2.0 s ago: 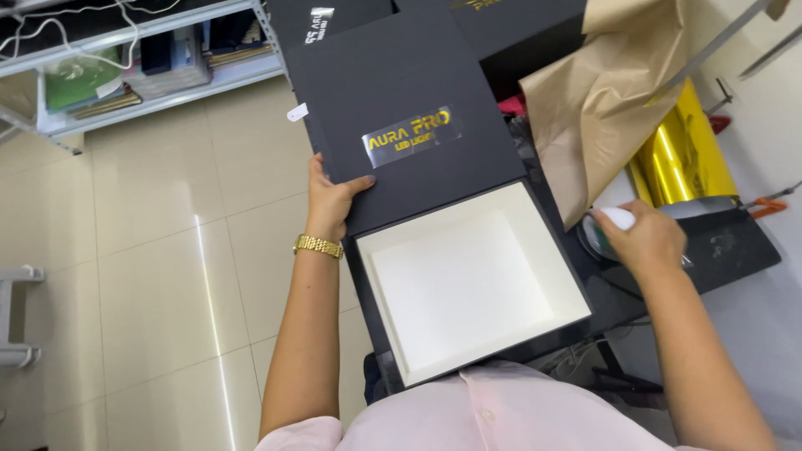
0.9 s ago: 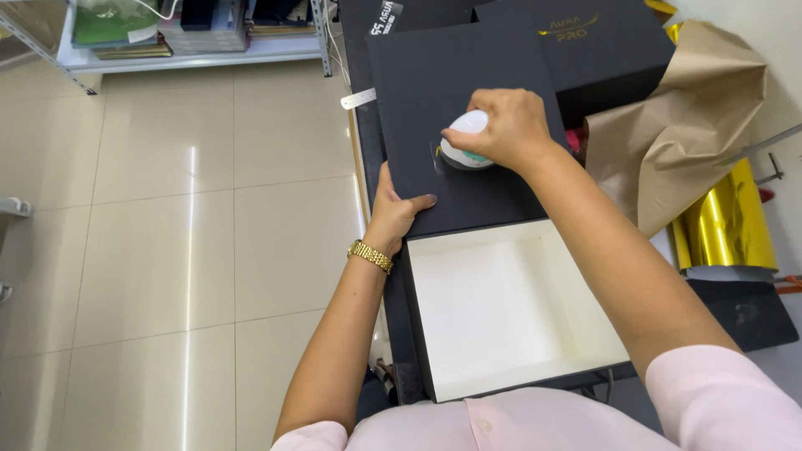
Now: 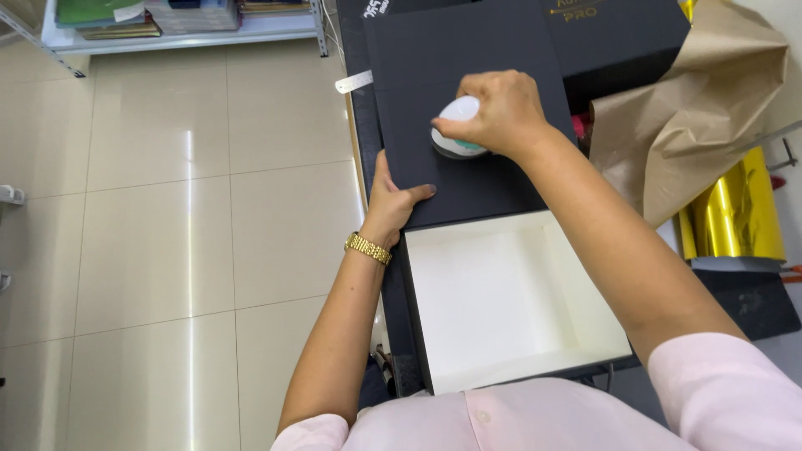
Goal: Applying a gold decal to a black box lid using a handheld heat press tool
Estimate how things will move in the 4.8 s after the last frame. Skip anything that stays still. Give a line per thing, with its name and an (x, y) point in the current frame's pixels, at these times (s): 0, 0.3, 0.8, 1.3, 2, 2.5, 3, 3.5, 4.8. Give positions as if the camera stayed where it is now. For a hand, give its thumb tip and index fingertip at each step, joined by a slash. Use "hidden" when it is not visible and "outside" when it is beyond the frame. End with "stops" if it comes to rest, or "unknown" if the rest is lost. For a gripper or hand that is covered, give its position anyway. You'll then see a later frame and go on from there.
white and teal mini heat press: (459, 129) (459, 127) (465, 126) (485, 120) (493, 122) (492, 122) (493, 121) (484, 123) (458, 127)
right hand: (436, 121)/(464, 108) (436, 121)/(465, 108) (443, 119)/(470, 106) (464, 113)/(492, 102) (472, 115)/(498, 104) (471, 115)/(497, 103) (472, 116)/(498, 103) (463, 116)/(488, 104) (435, 123)/(462, 108)

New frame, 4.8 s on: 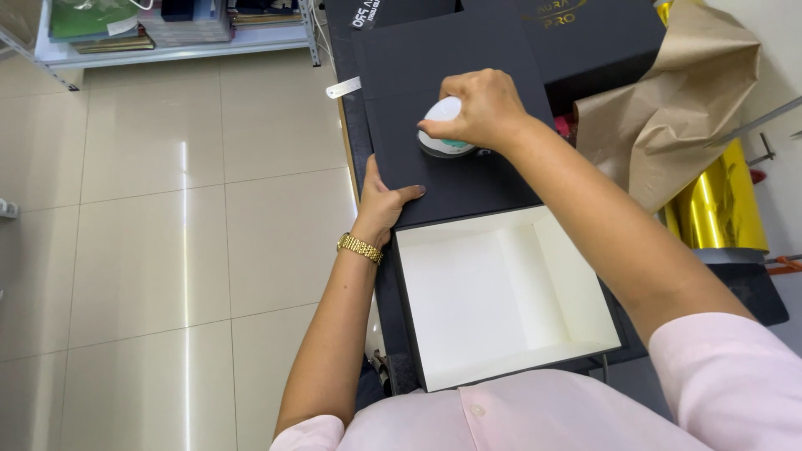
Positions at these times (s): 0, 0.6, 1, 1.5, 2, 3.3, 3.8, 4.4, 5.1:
white and teal mini heat press: (445, 128) (469, 120) (481, 120) (482, 123) (460, 128) (464, 121) (493, 117) (456, 127) (463, 118)
right hand: (423, 124)/(449, 109) (449, 118)/(472, 102) (461, 115)/(484, 101) (463, 119)/(488, 104) (439, 124)/(463, 109) (444, 116)/(468, 102) (473, 112)/(497, 97) (434, 122)/(458, 107) (441, 115)/(463, 99)

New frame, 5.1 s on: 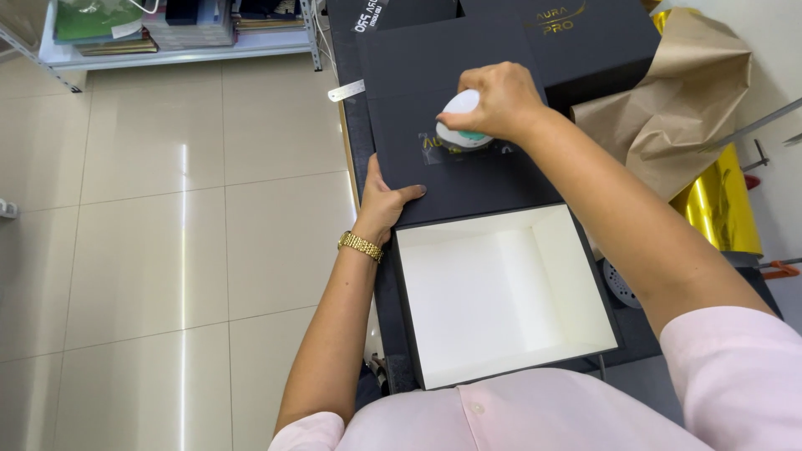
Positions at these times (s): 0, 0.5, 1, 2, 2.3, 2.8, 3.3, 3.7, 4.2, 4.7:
white and teal mini heat press: (464, 120) (484, 121) (484, 123) (692, 280) (640, 272) (639, 270) (644, 274) stops
open black box with white interior: (481, 215) (483, 216) (484, 216) (492, 213) (496, 215) (493, 214) (491, 213) (483, 217) (281, 192) (138, 133)
left hand: (425, 186)/(399, 150) (427, 186)/(399, 150) (427, 187)/(399, 152) (423, 182)/(406, 153) (425, 213)/(410, 191) (407, 184)/(402, 172) (408, 178)/(398, 158) (401, 178)/(399, 157) (184, 153)/(185, 131) (47, 102)/(50, 84)
right hand: (441, 117)/(463, 102) (464, 117)/(489, 102) (465, 117)/(493, 102) (677, 255)/(710, 266) (631, 254)/(655, 262) (633, 247)/(649, 267) (601, 317)/(576, 308) (594, 338)/(566, 329) (425, 322)/(412, 292) (306, 244)/(314, 237)

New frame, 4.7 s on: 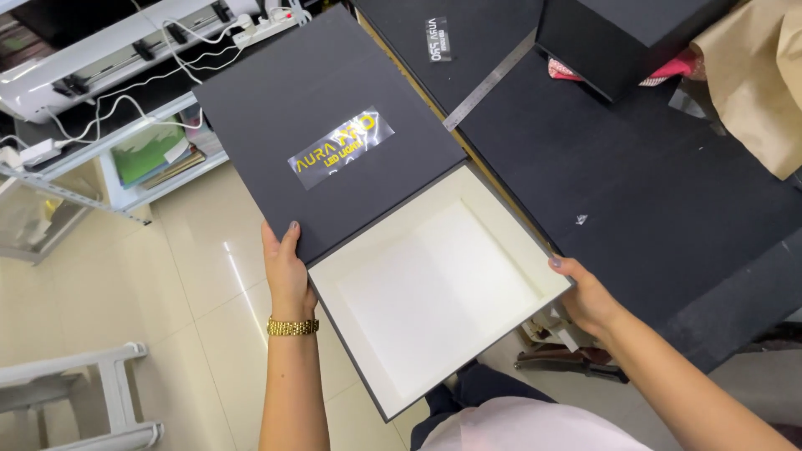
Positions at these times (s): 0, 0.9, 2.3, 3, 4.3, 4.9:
open black box with white interior: (386, 214) (290, 14) outside (412, 4) stops
clear decal strip with mirrored silver lettering: (437, 39) (437, 37) (665, 186) (602, 141) (628, 124) (648, 106)
left hand: (292, 221)/(280, 205) outside outside (604, 128)/(606, 129) (613, 125)/(621, 127) (623, 121)/(629, 125)
right hand: (548, 256)/(524, 251) (447, 29)/(447, 16) (693, 197)/(705, 191) (619, 144)/(629, 133) (625, 138)/(622, 136) (629, 126)/(629, 125)

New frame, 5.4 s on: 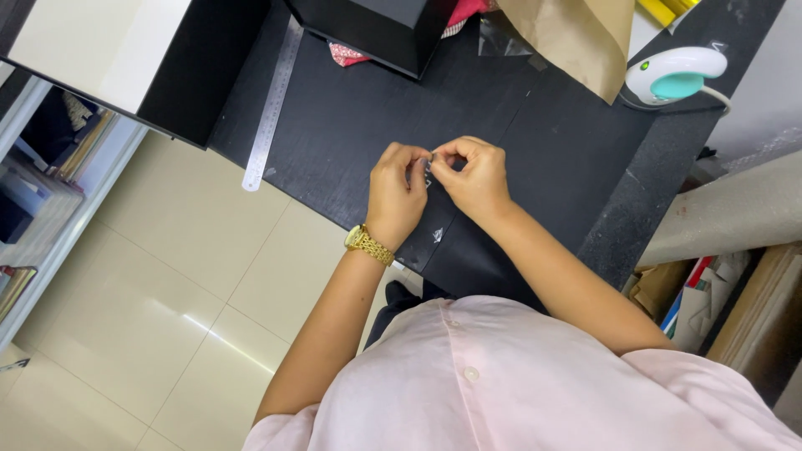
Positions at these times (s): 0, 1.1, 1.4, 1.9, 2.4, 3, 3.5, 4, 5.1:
closed black box with gold logo: (373, 28) (373, 28) outside outside outside (163, 52) (203, 72) (232, 86) (356, 135)
clear decal strip with mirrored silver lettering: (427, 173) (430, 186) (430, 182) (430, 182) (430, 182) (430, 182) (430, 182) (430, 182) (538, 182)
crumpled brown paper sheet: (574, 40) (574, 40) (574, 40) (574, 40) outside outside outside stops
clear plastic film piece: (504, 38) (504, 38) (504, 38) (504, 38) (504, 38) (504, 38) (499, 41) (527, 85) (535, 95)
left hand: (421, 160)/(429, 159) (421, 174)/(427, 168) (437, 143)/(421, 132) outside/(365, 10) outside (92, 148)/(87, 153) unknown
right hand: (436, 158)/(435, 157) (478, 80)/(478, 69) outside/(472, 4) outside/(430, 8) outside (528, 50)/(524, 21) (541, 18)/(522, 7) (496, 107)/(482, 108) (556, 194)/(554, 164)

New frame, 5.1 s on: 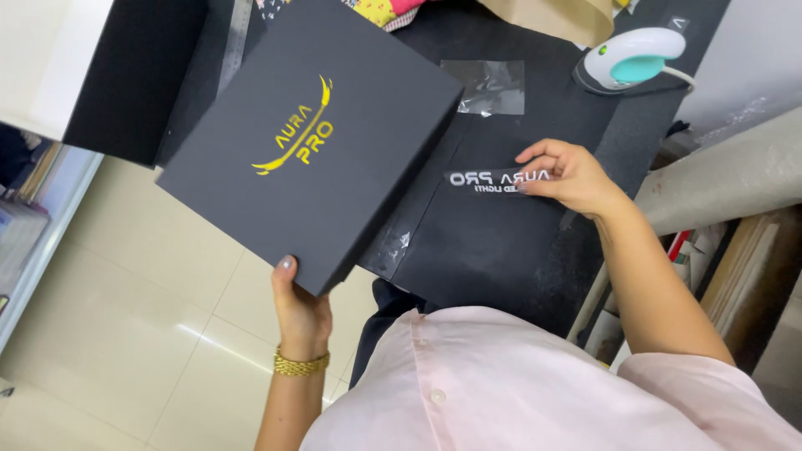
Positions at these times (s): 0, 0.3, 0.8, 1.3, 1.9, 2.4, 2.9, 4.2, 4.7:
closed black box with gold logo: (307, 144) (324, 136) (335, 145) stops
clear decal strip with mirrored silver lettering: (499, 180) (495, 221) (488, 278) (524, 259) (533, 262) (526, 263) (493, 255) (539, 247) (527, 242)
left hand: (279, 248)/(295, 228) (334, 248)/(276, 216) (492, 242)/(493, 235) (508, 242)/(515, 240) (509, 239)/(515, 237) (508, 242)/(514, 242) (485, 243)/(492, 242) (509, 229)/(509, 225) (489, 227)/(495, 221)
right hand: (521, 189)/(517, 158) (524, 218)/(535, 178) (502, 252)/(503, 234) (521, 237)/(520, 239) (522, 235)/(524, 237) (513, 233)/(523, 240) (496, 235)/(498, 242) (536, 120)/(533, 125) (540, 119)/(524, 125)

